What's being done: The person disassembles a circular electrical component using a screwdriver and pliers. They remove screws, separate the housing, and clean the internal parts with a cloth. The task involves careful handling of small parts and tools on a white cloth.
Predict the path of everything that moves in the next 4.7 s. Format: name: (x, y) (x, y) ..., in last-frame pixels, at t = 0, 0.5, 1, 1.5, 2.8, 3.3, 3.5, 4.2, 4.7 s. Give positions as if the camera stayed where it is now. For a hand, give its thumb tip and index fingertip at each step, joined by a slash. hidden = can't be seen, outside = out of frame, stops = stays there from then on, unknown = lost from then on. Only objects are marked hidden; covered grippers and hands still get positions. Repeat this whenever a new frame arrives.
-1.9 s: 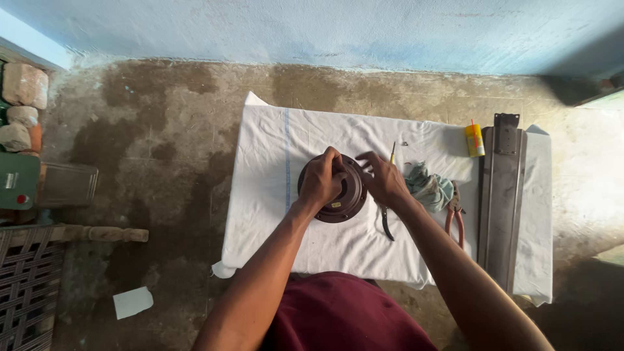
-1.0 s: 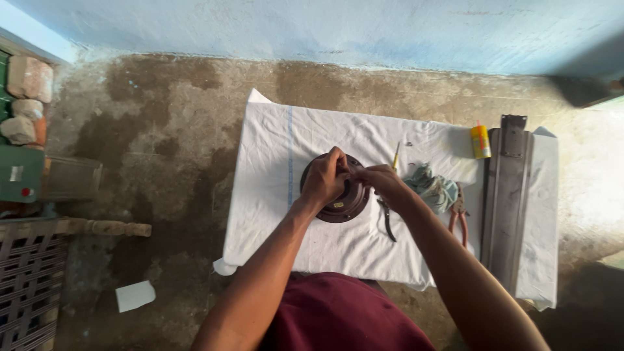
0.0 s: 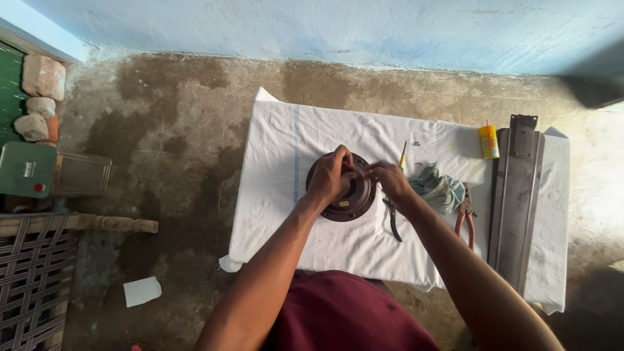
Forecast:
right hand: (366, 184)/(365, 170) (362, 175)/(363, 172) (368, 181)/(365, 164) (362, 174)/(359, 177) (358, 175)/(360, 174) (360, 166)/(364, 182) (362, 172)/(364, 171) (360, 168)/(362, 178) (357, 183)/(357, 166)

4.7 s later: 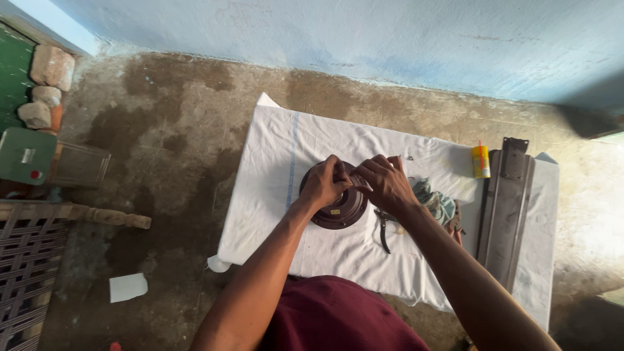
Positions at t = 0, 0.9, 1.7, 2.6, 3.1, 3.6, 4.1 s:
left hand: (350, 182)/(340, 172) (340, 174)/(329, 169) (348, 179)/(338, 172) (354, 183)/(349, 180) (349, 181)/(348, 184) (354, 185)/(352, 181) (352, 186)/(354, 183)
right hand: (354, 191)/(355, 175) (349, 178)/(348, 172) (353, 176)/(354, 173) (353, 180)/(354, 179) (360, 185)/(361, 192) (358, 185)/(354, 185) (370, 186)/(364, 199)

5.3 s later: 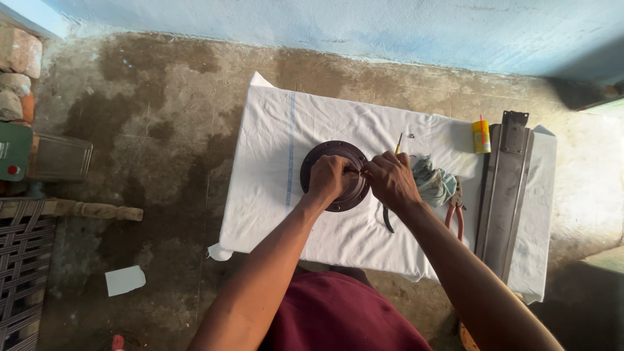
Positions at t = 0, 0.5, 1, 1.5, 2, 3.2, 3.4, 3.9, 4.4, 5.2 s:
left hand: (357, 171)/(356, 167) (359, 169)/(356, 165) (352, 162)/(351, 164) (351, 156)/(351, 159) (346, 158)/(345, 160) (344, 153)/(342, 156) (341, 150)/(343, 152) (315, 151)/(317, 143) (359, 176)/(347, 168) (347, 165)/(347, 158)
right hand: (362, 173)/(364, 168) (373, 165)/(364, 169) (356, 169)/(359, 166) (370, 170)/(362, 172) (377, 157)/(370, 161) (357, 169)/(359, 167) (365, 166)/(364, 166) (382, 171)/(381, 160) (348, 163)/(351, 168) (353, 166)/(351, 159)

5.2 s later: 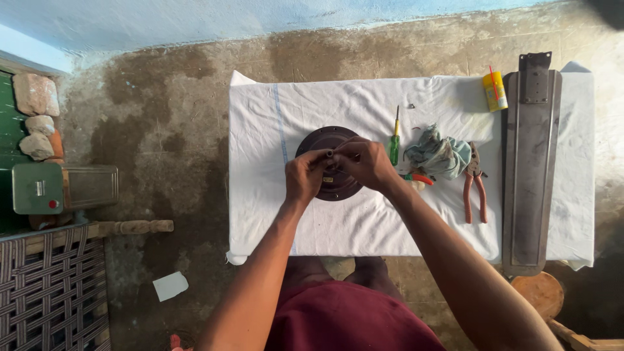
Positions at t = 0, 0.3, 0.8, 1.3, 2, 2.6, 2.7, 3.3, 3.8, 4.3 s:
right hand: (337, 158)/(335, 151) (338, 164)/(340, 153) (343, 159)/(345, 154) (341, 166)/(340, 158) (337, 158)/(340, 154) (339, 163)/(344, 157) (342, 161)/(344, 160) (351, 154)/(353, 148) (366, 136)/(363, 130) (344, 165)/(338, 157)

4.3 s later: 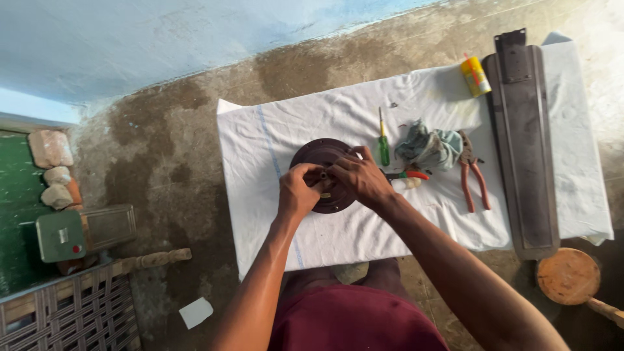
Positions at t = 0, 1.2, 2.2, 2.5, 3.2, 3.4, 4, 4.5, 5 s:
green and yellow screwdriver: (383, 137) (383, 137) (383, 137) (383, 137) (383, 137) (383, 137) (386, 136) (386, 154) (367, 164)
left hand: (328, 181)/(322, 170) (323, 176)/(322, 169) (321, 176)/(321, 168) (323, 177)/(322, 167) (301, 175)/(287, 165) (300, 174)/(293, 164) (301, 170)/(300, 164) (324, 174)/(292, 156) (332, 170)/(300, 156)
right hand: (335, 176)/(328, 169) (335, 174)/(330, 169) (331, 172)/(330, 167) (333, 176)/(331, 169) (348, 167)/(352, 162) (363, 157)/(365, 151) (382, 146)/(397, 137) (389, 162)/(389, 152) (373, 173)/(375, 161)

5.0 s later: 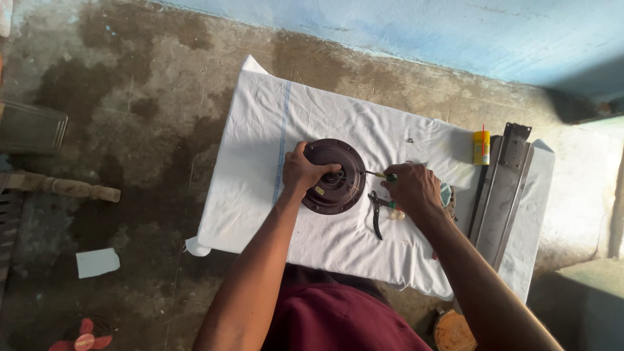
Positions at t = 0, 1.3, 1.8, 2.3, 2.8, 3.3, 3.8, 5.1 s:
right hand: (382, 185)/(385, 175) (383, 192)/(383, 188) (391, 184)/(381, 178) (400, 188)/(383, 179) (392, 188)/(379, 181) (379, 174)/(382, 174) (387, 185)/(379, 180) (376, 182)/(393, 176)

